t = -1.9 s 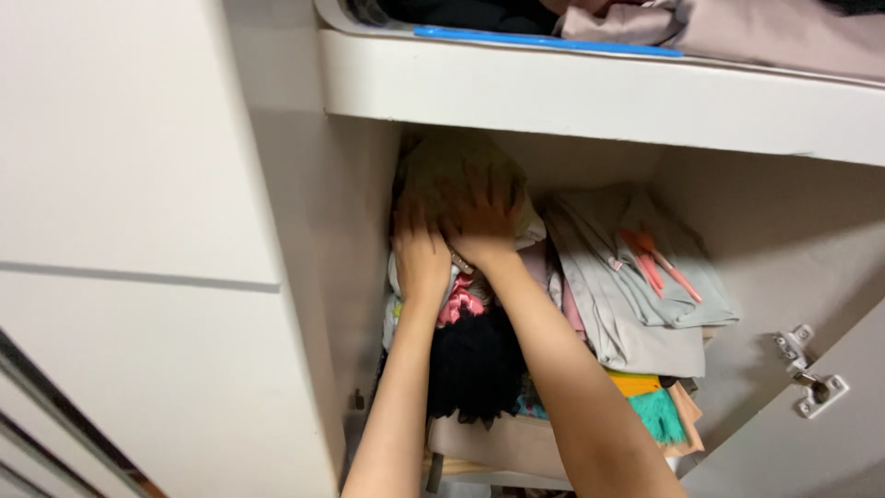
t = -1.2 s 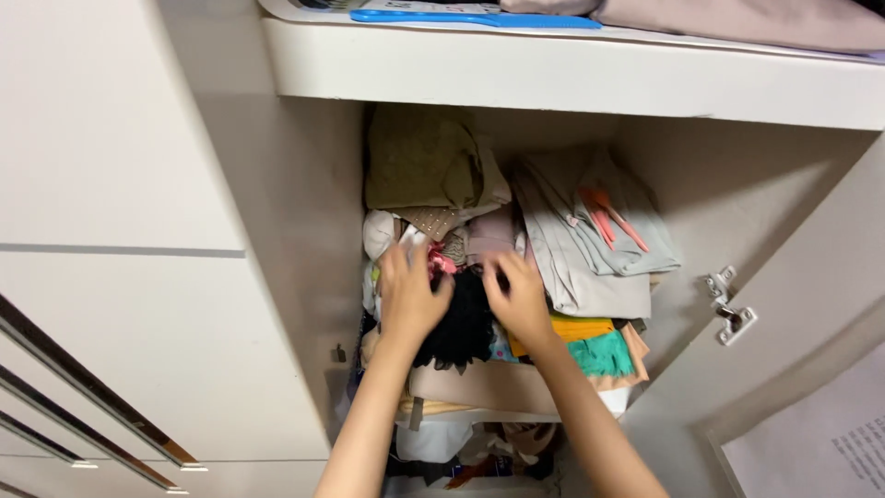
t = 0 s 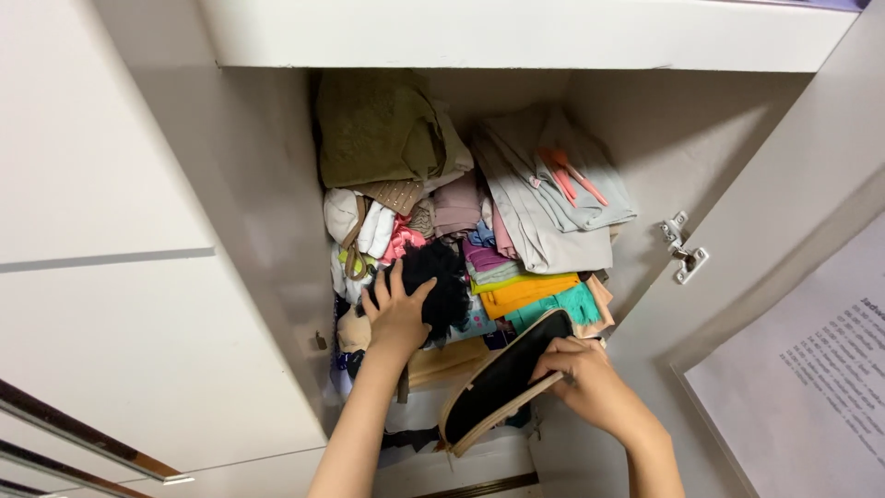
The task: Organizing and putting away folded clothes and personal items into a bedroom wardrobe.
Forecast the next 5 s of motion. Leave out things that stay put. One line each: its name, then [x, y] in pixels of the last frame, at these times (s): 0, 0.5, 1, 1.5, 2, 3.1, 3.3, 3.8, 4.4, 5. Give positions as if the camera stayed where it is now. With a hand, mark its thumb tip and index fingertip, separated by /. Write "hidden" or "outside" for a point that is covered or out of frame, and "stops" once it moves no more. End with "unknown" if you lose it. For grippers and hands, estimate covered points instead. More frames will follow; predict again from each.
beige zippered pouch: [505, 382] [513, 381] [498, 420] outside [457, 467] [453, 396] [484, 430] [476, 417] [470, 342] outside
left hand: [427, 330]/[436, 279] [480, 371]/[474, 340] [473, 393]/[483, 369] outside/[512, 476] [435, 413]/[471, 427] [483, 454]/[419, 332] outside/[470, 367] [465, 491]/[491, 365] [433, 389]/[520, 344] [382, 22]/outside
right hand: [549, 387]/[537, 376] [542, 408]/[527, 393] [539, 458]/[522, 452] outside outside/[475, 480] [540, 391]/[530, 383] [536, 348]/[529, 342] [539, 346]/[534, 339] [541, 375]/[527, 334] outside

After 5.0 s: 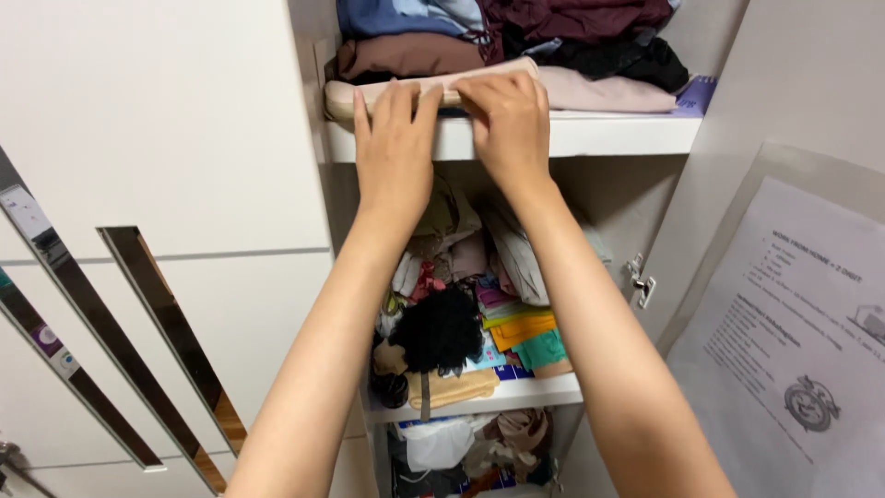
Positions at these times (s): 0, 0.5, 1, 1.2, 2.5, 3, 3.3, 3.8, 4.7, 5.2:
beige zippered pouch: [434, 91] [452, 87] [455, 99] [455, 99] hidden hidden hidden hidden hidden hidden
folded tan cloth: [451, 387] [451, 387] [451, 387] [451, 387] [462, 387] [470, 383] [470, 385] [438, 392] stops
crumpled white tissue: hidden hidden hidden hidden hidden hidden hidden [486, 372] outside hidden
left hand: [414, 133]/[433, 84] [437, 115]/[432, 89] [443, 223]/[436, 177] [447, 301]/[449, 264] [452, 404]/[434, 377] [456, 402]/[453, 370] [450, 385]/[458, 359] [469, 373]/[457, 358] outside unknown
right hand: [474, 107]/[458, 85] [479, 110]/[466, 100] [483, 196]/[485, 149] [484, 278]/[482, 259] [496, 384]/[513, 363] [491, 369]/[496, 346] [487, 347]/[487, 338] [511, 386]/[506, 377] outside unknown

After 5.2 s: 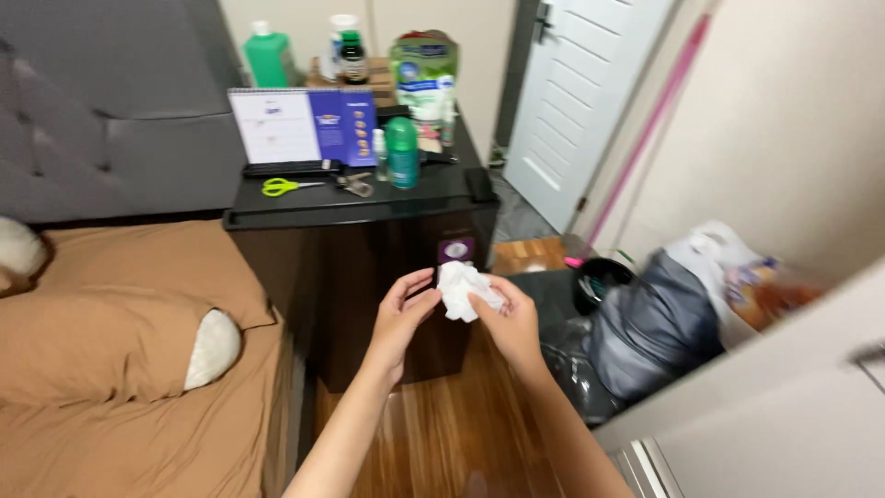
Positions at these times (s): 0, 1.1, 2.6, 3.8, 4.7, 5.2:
crumpled white tissue: [463, 289] [432, 150] hidden hidden hidden hidden
left hand: [434, 295]/[433, 276] [467, 166]/[471, 153] unknown
right hand: [472, 297]/[473, 278] [478, 180]/[497, 152] unknown

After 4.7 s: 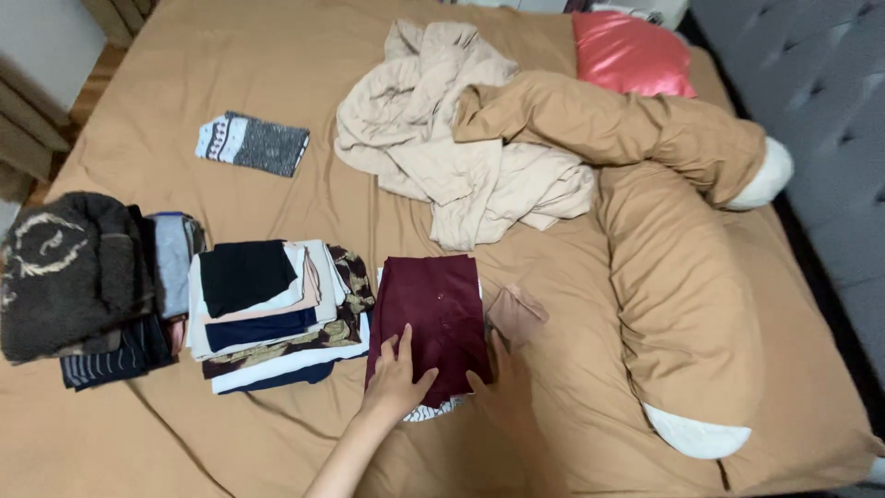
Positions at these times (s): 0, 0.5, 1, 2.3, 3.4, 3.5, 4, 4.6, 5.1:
folded black and white garments: [249, 277] [249, 277] [249, 277] [283, 269] [348, 245] [284, 263] [177, 380] [161, 398] [184, 393]
folded pale pink garment: [307, 286] [307, 286] [307, 286] [307, 286] [307, 286] [307, 286] [265, 280] [301, 264] [295, 267]
left hand: [434, 374]/[402, 325] [365, 323]/[338, 289] [241, 304]/[213, 278] [263, 312]/[242, 293] [253, 296]/[251, 286] [237, 297]/[279, 281] [119, 418]/[147, 366] [108, 434]/[146, 390] [130, 431]/[162, 386]
right hand: [468, 373]/[495, 329] [395, 333]/[403, 290] [261, 307]/[265, 264] [269, 275]/[273, 252] [343, 250]/[350, 229] [301, 288]/[295, 255] [264, 295]/[269, 280] [259, 283]/[269, 274] [297, 271]/[297, 267]

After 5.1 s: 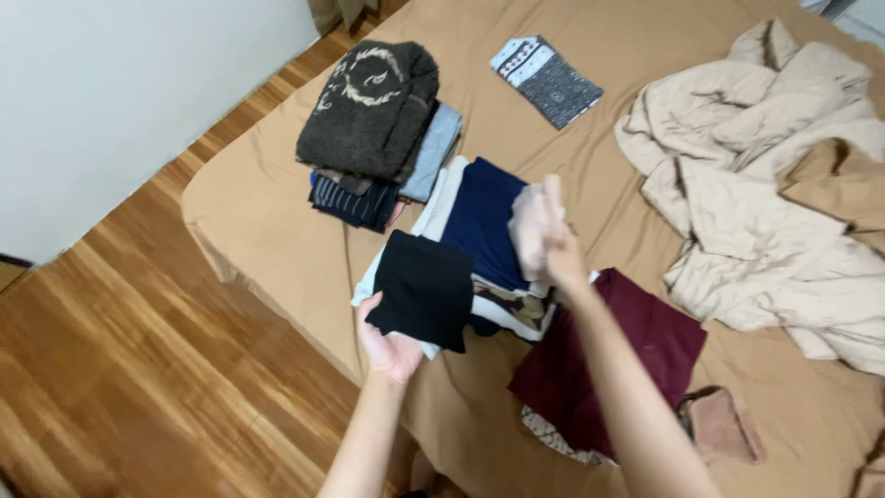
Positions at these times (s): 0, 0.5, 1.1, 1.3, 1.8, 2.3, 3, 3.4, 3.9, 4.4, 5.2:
folded black and white garments: [420, 290] [350, 310] outside hidden hidden hidden hidden hidden hidden hidden hidden
folded pale pink garment: [536, 228] [506, 245] stops
left hand: [373, 296]/[404, 270] [298, 332]/[332, 293] outside unknown
right hand: [540, 233]/[538, 229] [330, 392]/[310, 304] outside unknown

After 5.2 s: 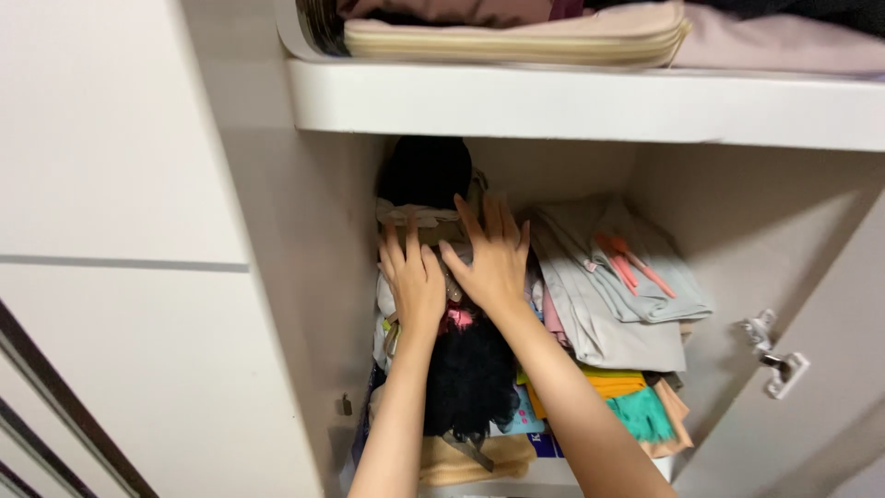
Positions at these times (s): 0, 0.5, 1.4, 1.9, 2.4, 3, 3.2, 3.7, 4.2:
left hand: [425, 248]/[411, 215] [441, 321]/[424, 279] unknown
right hand: [441, 246]/[461, 195] [451, 318]/[482, 258] unknown

